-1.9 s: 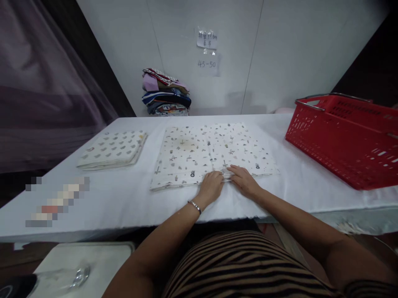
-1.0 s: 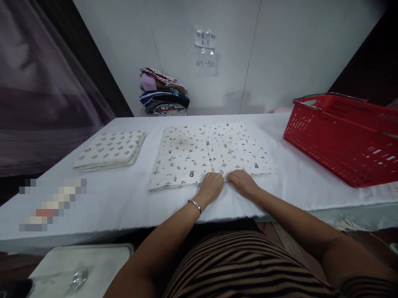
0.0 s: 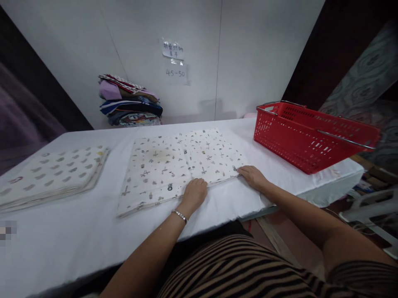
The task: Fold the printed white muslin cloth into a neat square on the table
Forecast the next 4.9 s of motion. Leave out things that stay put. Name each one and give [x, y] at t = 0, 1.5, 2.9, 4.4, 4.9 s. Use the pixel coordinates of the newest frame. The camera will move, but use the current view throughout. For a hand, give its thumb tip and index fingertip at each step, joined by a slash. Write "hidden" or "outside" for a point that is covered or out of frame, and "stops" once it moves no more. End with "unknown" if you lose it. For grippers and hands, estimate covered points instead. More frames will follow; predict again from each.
left hand: [203, 188]/[205, 189] [208, 189]/[208, 190] [123, 223]/[130, 212] [107, 225]/[113, 222] [139, 204]/[144, 193]
right hand: [242, 174]/[236, 171] [244, 177]/[235, 173] [212, 188]/[207, 187] unknown

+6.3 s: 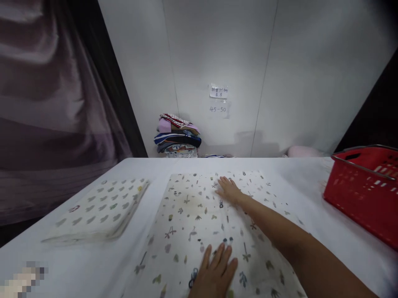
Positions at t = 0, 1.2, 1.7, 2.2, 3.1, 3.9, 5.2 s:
white muslin cloth with small mixed prints: [221, 223] [219, 220] [217, 223] [219, 220] [218, 221] [232, 233] [231, 230]
left hand: outside/[238, 260] [239, 287]/[237, 261] unknown
right hand: [215, 191]/[218, 181] [227, 181]/[230, 174] [243, 176]/[247, 172] [252, 180]/[256, 175] [346, 282]/[336, 259] [252, 296]/[241, 258] [224, 267]/[223, 234]

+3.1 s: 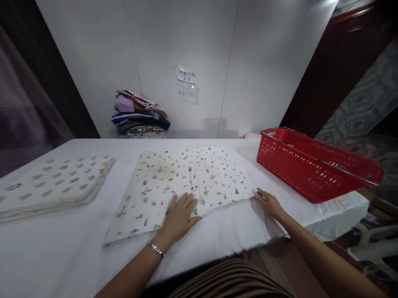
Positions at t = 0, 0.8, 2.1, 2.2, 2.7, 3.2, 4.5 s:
white muslin cloth with small mixed prints: [185, 180] [195, 183] [195, 181] [194, 180] [193, 181] [197, 181] [197, 182]
left hand: [200, 217]/[197, 201] [116, 230]/[105, 228] [116, 229]/[109, 241] [117, 228]/[110, 241] [120, 229]/[114, 237] [122, 227]/[115, 234] [181, 224]/[181, 222]
right hand: [255, 196]/[255, 190] [206, 211]/[201, 197] [189, 202]/[189, 188] [190, 202]/[190, 188] [207, 212]/[200, 208] [210, 220]/[202, 214] [196, 220]/[192, 219]

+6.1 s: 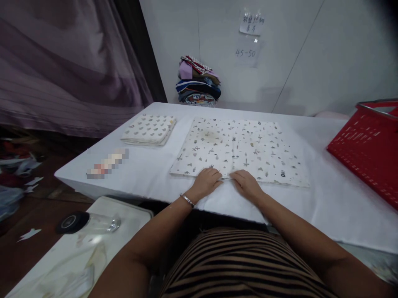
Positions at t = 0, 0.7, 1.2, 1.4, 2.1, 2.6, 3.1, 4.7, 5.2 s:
white muslin cloth with small mixed prints: [238, 149] [238, 149] [238, 150] [238, 150] [239, 150] [239, 150] [240, 152] [264, 147] [267, 151]
left hand: [223, 182]/[221, 179] [223, 180]/[224, 181] [223, 180]/[227, 181] [222, 181]/[226, 181] [217, 179]/[222, 176] [215, 178]/[220, 175] [176, 170]/[181, 166] [293, 172]/[300, 165] [253, 136]/[259, 128]
right hand: [235, 180]/[228, 176] [236, 178]/[231, 180] [236, 179]/[230, 179] [233, 183]/[228, 181] [234, 180]/[229, 177] [227, 179]/[224, 178] [222, 179]/[217, 177] [300, 172]/[293, 170] [304, 169]/[302, 165]

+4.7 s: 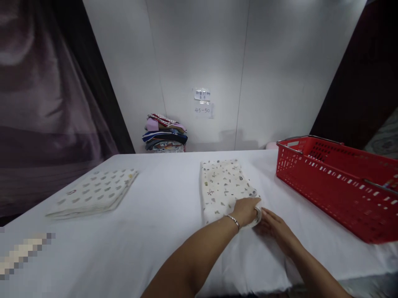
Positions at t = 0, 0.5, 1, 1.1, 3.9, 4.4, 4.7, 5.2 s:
white muslin cloth with small mixed prints: [228, 189] [228, 194] [196, 198] [196, 199] [210, 206] [208, 199] [206, 198] [202, 194]
left hand: [257, 210]/[261, 200] [212, 183]/[217, 173] [117, 252]/[125, 236] [116, 256]/[126, 240] [162, 153]/[162, 154] [166, 157]/[166, 158] [166, 163]/[163, 162] [148, 199]/[145, 194]
right hand: [260, 210]/[257, 208] [262, 207]/[262, 201] [261, 215]/[258, 211] [263, 218]/[259, 212] [243, 150]/[243, 151] [235, 154]/[235, 154] [233, 159]/[235, 157] [245, 185]/[243, 181]

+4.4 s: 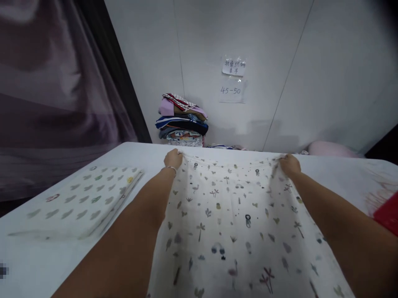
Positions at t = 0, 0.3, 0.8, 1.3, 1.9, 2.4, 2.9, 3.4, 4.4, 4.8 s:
white muslin cloth with small mixed prints: [236, 228] [232, 222] [230, 228] [237, 246] [257, 263] [277, 227] [290, 243] [299, 238] [290, 245] [288, 241]
left hand: [180, 154]/[180, 155] [180, 162]/[176, 159] [148, 226]/[147, 211] [118, 287]/[121, 270] [154, 250]/[151, 231] outside outside outside outside outside
right hand: [282, 160]/[281, 160] [275, 167]/[279, 163] [306, 224]/[298, 213] outside/[366, 292] outside/[261, 292] unknown

